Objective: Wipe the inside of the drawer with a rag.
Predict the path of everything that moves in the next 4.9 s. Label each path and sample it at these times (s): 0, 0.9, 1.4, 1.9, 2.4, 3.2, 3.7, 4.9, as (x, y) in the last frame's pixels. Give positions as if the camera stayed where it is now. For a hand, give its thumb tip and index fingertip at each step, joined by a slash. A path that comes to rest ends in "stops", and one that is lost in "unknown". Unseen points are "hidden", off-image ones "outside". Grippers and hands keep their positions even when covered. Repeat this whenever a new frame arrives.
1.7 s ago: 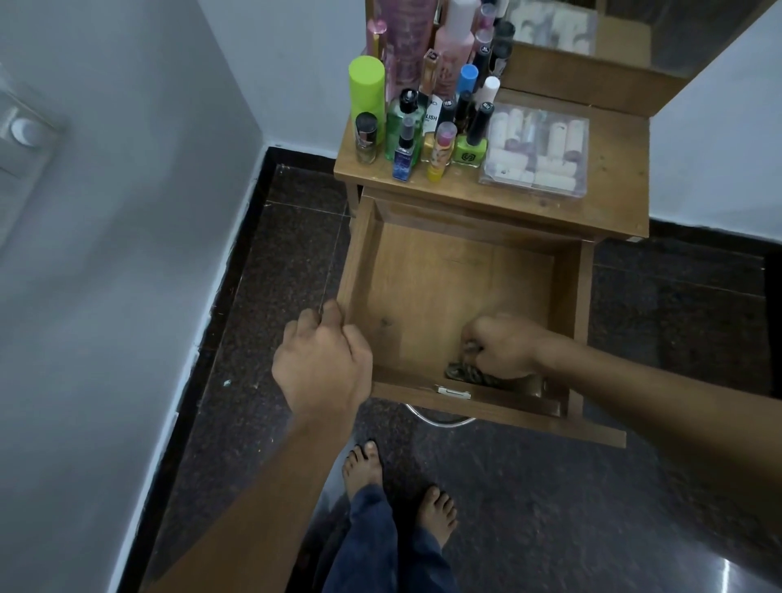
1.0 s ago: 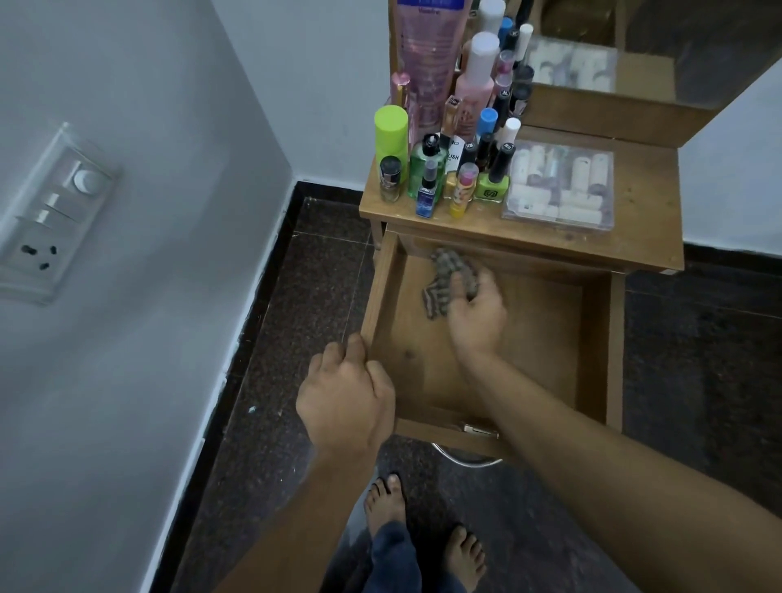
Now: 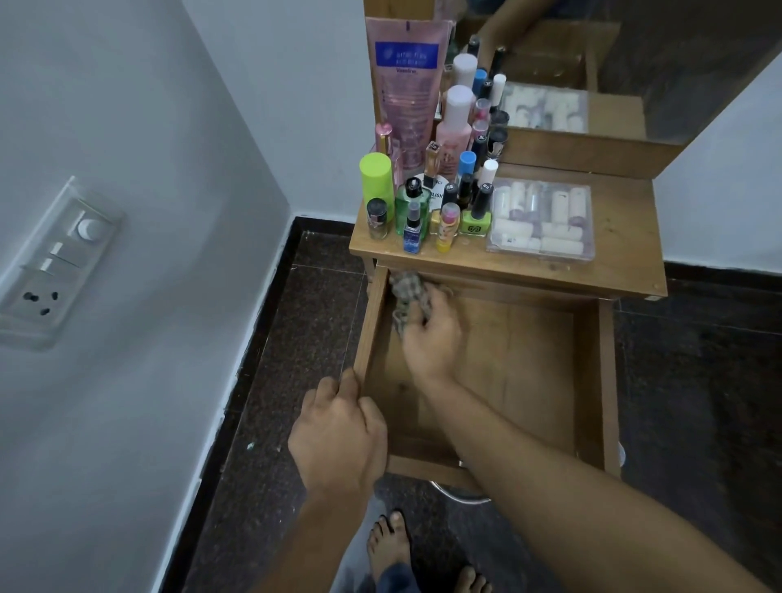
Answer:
checkered rag: (409, 300) (525, 445) (574, 443) outside (490, 436) (715, 467) (469, 409) (519, 319)
right hand: (415, 307)/(417, 290) (556, 429)/(528, 449) (577, 434)/(575, 427) outside (523, 445)/(480, 440) (699, 451)/(679, 435) (471, 389)/(457, 399) (536, 353)/(520, 307)

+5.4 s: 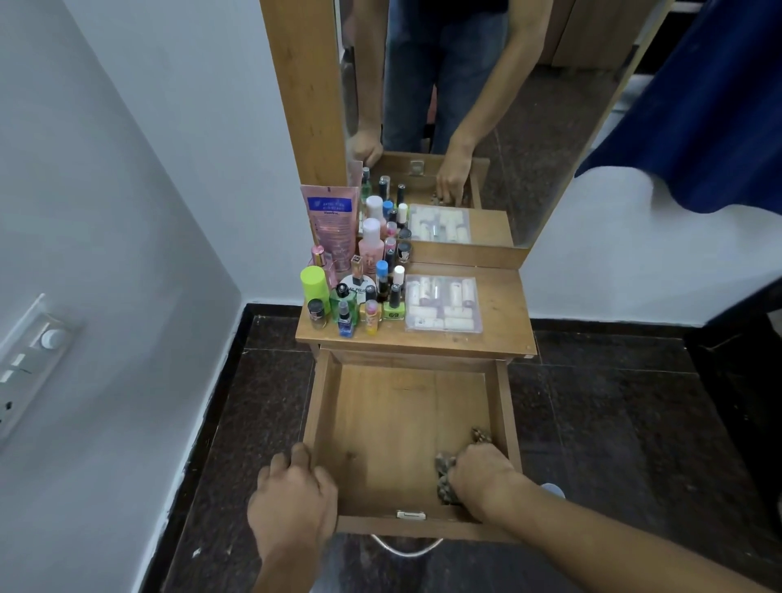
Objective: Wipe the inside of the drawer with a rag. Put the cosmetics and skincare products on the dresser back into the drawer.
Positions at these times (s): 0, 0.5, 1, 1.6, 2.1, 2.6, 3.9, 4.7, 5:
checkered rag: (452, 472) (444, 443) (426, 411) (423, 408) (427, 416) (426, 415) (491, 275) (504, 293) (504, 293)
clear plastic box of false nails: (442, 303) (442, 303) (442, 303) (442, 303) (442, 303) (442, 303) (442, 303) (438, 305) (440, 327)
left hand: (312, 474)/(304, 455) (313, 474)/(304, 459) (316, 468)/(306, 453) (314, 471)/(301, 450) (318, 472)/(303, 461) (318, 473)/(304, 456) (324, 482)/(307, 478) (372, 422)/(361, 400) (411, 362)/(421, 366)
right hand: (469, 486)/(463, 469) (463, 436)/(428, 419) (436, 442)/(428, 407) (429, 432)/(422, 403) (440, 404)/(469, 378) (440, 424)/(420, 403) (481, 291)/(491, 270) (437, 336)/(437, 274) (438, 366)/(438, 295)

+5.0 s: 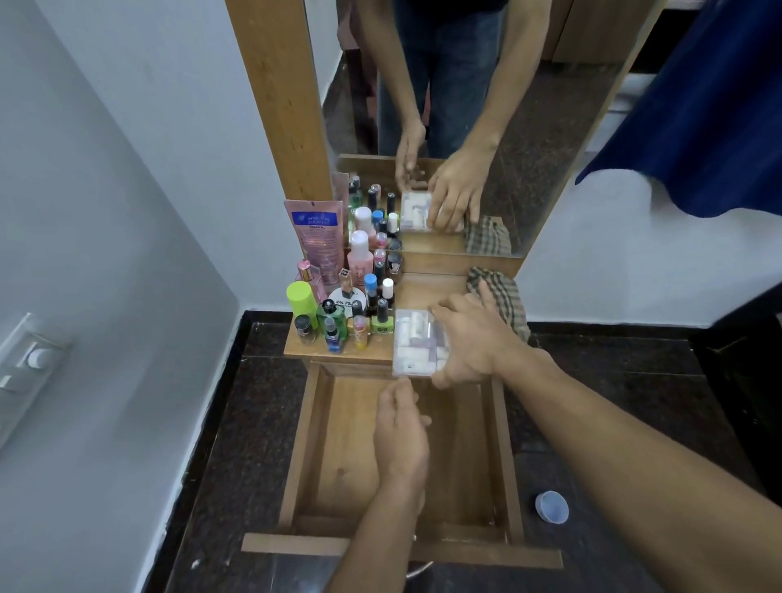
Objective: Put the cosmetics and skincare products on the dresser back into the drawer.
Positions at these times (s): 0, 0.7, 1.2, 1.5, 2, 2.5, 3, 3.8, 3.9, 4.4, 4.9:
clear plastic box of false nails: (430, 342) (431, 430) (444, 411) (444, 405) (443, 412) stops
lime green nail polish with black cap: (382, 318) (382, 318) (382, 318) (382, 318) (382, 318) (398, 324) (422, 405) (422, 445) stops
yellow bottle with pink cap: (360, 331) (360, 331) (360, 331) (360, 331) (360, 331) (360, 331) (360, 331) (360, 331) (360, 331) (360, 331) (388, 332)
left hand: (399, 380)/(411, 382) (406, 425)/(407, 420) (414, 417)/(415, 407) (413, 411)/(416, 404) (391, 393)/(391, 384) (396, 396)/(393, 384) (406, 438)/(393, 417) (417, 468)/(415, 452) (415, 465)/(414, 450) (398, 447)/(398, 438) (400, 442)/(395, 423)
right hand: (427, 382)/(429, 307) (428, 466)/(426, 395) (448, 440)/(441, 395) (451, 432)/(443, 395) (390, 321)/(394, 300) (393, 327)/(401, 330) (418, 412)/(427, 409) (423, 447)/(424, 440) (420, 446)/(423, 436) (371, 349)/(383, 340) (384, 325)/(390, 329)

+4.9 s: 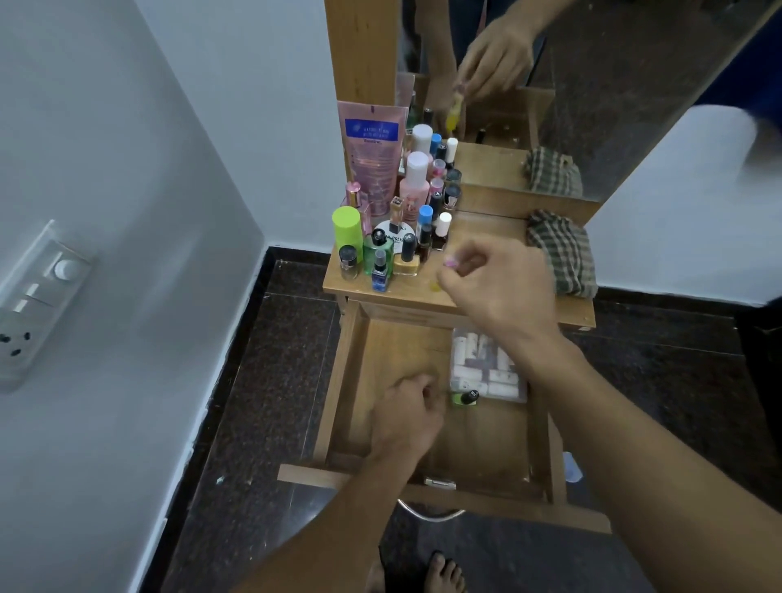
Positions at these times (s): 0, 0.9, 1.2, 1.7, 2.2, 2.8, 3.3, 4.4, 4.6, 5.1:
yellow bottle with pink cap: (445, 271) (493, 400) stops
dark nail polish with white cap: (441, 231) (441, 231) (441, 231) (441, 231) (442, 229) (527, 338) (505, 409) stops
amber nail polish with black cap: (407, 257) (407, 257) (407, 257) (407, 257) (407, 257) (407, 257) (407, 257) (404, 252) (420, 257) (546, 369)
left hand: (440, 391)/(434, 371) (462, 406)/(458, 376) (457, 403)/(460, 377) (442, 403)/(450, 355) (460, 380)/(457, 353) (467, 403)/(477, 365) (453, 405)/(462, 371) (437, 391)/(444, 357) (437, 392)/(445, 357) (452, 398)/(463, 363)
right hand: (445, 262)/(450, 267) (490, 400)/(498, 399) (486, 400)/(493, 400) (483, 334)/(481, 308) (447, 221)/(442, 226) (533, 335)/(532, 338) (511, 405)/(510, 402) (402, 243)/(402, 229) (422, 243)/(430, 243) (545, 361)/(558, 358)

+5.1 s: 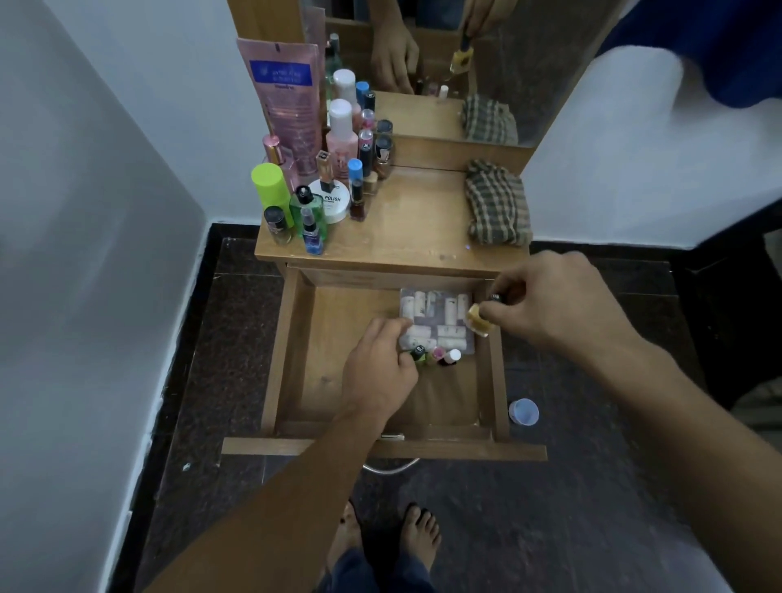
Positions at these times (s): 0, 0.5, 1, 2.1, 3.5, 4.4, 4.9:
amber nail polish with black cap: (483, 315) (482, 363) (476, 362) stops
dark brown nail polish with black cap: (358, 202) (358, 202) (358, 202) (364, 193) (458, 367) stops
small bottle with light blue cap: (354, 171) (354, 171) (354, 171) (354, 171) (354, 171) (350, 165) (409, 286)
left hand: (399, 355)/(408, 320) (400, 360)/(411, 325) (402, 359)/(411, 325) (381, 340)/(387, 308) (394, 357)/(399, 326) (384, 338)/(387, 305) (378, 373)/(385, 358)
right hand: (479, 307)/(492, 303) (475, 355)/(492, 360) (473, 359)/(487, 359) (358, 193)/(373, 204) (464, 378)/(471, 366) (350, 164)/(351, 154) (398, 290)/(407, 279)

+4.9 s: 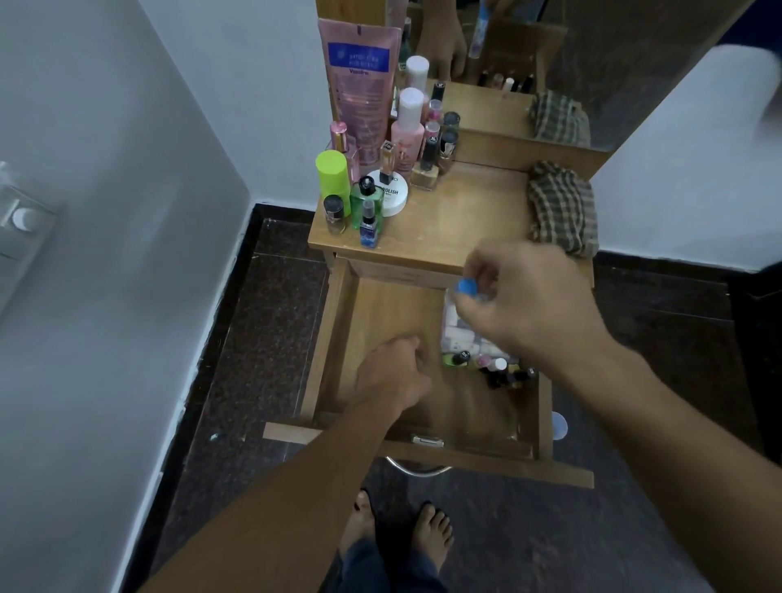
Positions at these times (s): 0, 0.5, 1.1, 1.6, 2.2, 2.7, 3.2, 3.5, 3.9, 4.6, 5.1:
small bottle with light blue cap: (466, 290) (454, 374) (455, 370) (454, 378) (454, 378) (454, 378) (454, 388) (454, 384) (452, 382) (442, 380) (515, 407)
blue nail polish with grey cap: (369, 226) (369, 226) (369, 226) (365, 228) (465, 287) (490, 386) (478, 380) stops
left hand: (419, 374)/(426, 359) (447, 395)/(442, 382) (443, 383)/(439, 376) (435, 387)/(429, 368) (448, 398)/(435, 376) (457, 398)/(444, 381) (452, 392)/(443, 379) (460, 388)/(444, 381) (454, 386)/(443, 375) (440, 380)/(428, 372) (494, 419)/(469, 415)
right hand: (458, 295)/(468, 285) (449, 376)/(456, 365) (436, 370)/(447, 344) (353, 187)/(372, 186) (463, 272)/(475, 269) (490, 393)/(488, 381) (474, 385)/(475, 381) (469, 385)/(470, 372) (464, 400)/(471, 376) (450, 397)/(456, 382) (513, 412)/(523, 407)

